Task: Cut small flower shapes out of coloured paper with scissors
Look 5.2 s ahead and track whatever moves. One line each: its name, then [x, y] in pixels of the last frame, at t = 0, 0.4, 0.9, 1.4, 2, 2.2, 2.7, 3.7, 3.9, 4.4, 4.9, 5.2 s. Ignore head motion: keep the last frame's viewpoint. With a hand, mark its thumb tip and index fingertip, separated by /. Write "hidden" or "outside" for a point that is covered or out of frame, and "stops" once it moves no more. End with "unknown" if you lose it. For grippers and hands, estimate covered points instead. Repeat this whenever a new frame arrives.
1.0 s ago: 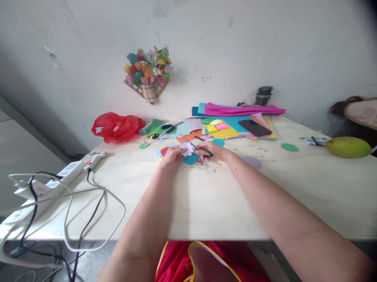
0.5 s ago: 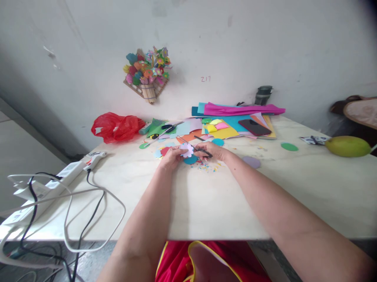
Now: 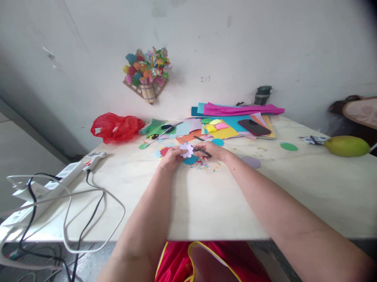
lilac paper flower: [187, 150] [186, 150] [186, 148] [185, 147] [184, 147] [185, 148] [184, 150] [182, 144] stops
left hand: [188, 151]/[186, 150] [188, 151]/[185, 151] [187, 149]/[184, 148] [185, 147]/[183, 147] [185, 148]/[182, 147] [187, 150]/[183, 149] [186, 152]/[185, 150] [182, 147]/[179, 146] stops

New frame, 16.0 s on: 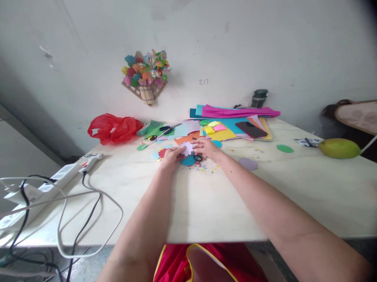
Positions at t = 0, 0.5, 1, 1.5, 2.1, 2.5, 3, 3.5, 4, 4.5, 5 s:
black-handled scissors: [197, 157] [197, 157] [197, 157] [197, 157] [197, 157] [197, 157] [198, 152] [198, 147] [202, 141] stops
lilac paper flower: [187, 148] [188, 150] [188, 146] [198, 144] [207, 144] [207, 143] [206, 141] hidden hidden hidden hidden
blue paper flower: hidden hidden [186, 154] [188, 148] [186, 146] [185, 145] [183, 144] [183, 144] [187, 147] [190, 149] [189, 151]
right hand: [192, 152]/[189, 144] [193, 151]/[185, 144] [192, 149]/[189, 149] [197, 142]/[196, 141] [216, 144]/[210, 142] [202, 149]/[198, 146] [200, 156]/[196, 149] [194, 149]/[193, 145] [194, 146]/[196, 141] stops

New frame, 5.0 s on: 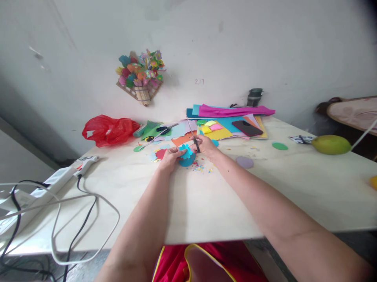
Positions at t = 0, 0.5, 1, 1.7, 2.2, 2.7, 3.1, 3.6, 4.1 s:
black-handled scissors: [195, 140] [196, 142] [194, 146] [193, 150] stops
blue paper flower: [186, 151] [182, 148] [179, 147] stops
left hand: [188, 151]/[182, 154] [185, 146]/[180, 148] [182, 144]/[178, 147] stops
right hand: [191, 148]/[191, 139] [190, 148]/[190, 141] [186, 147]/[191, 152] [185, 154]/[190, 157] stops

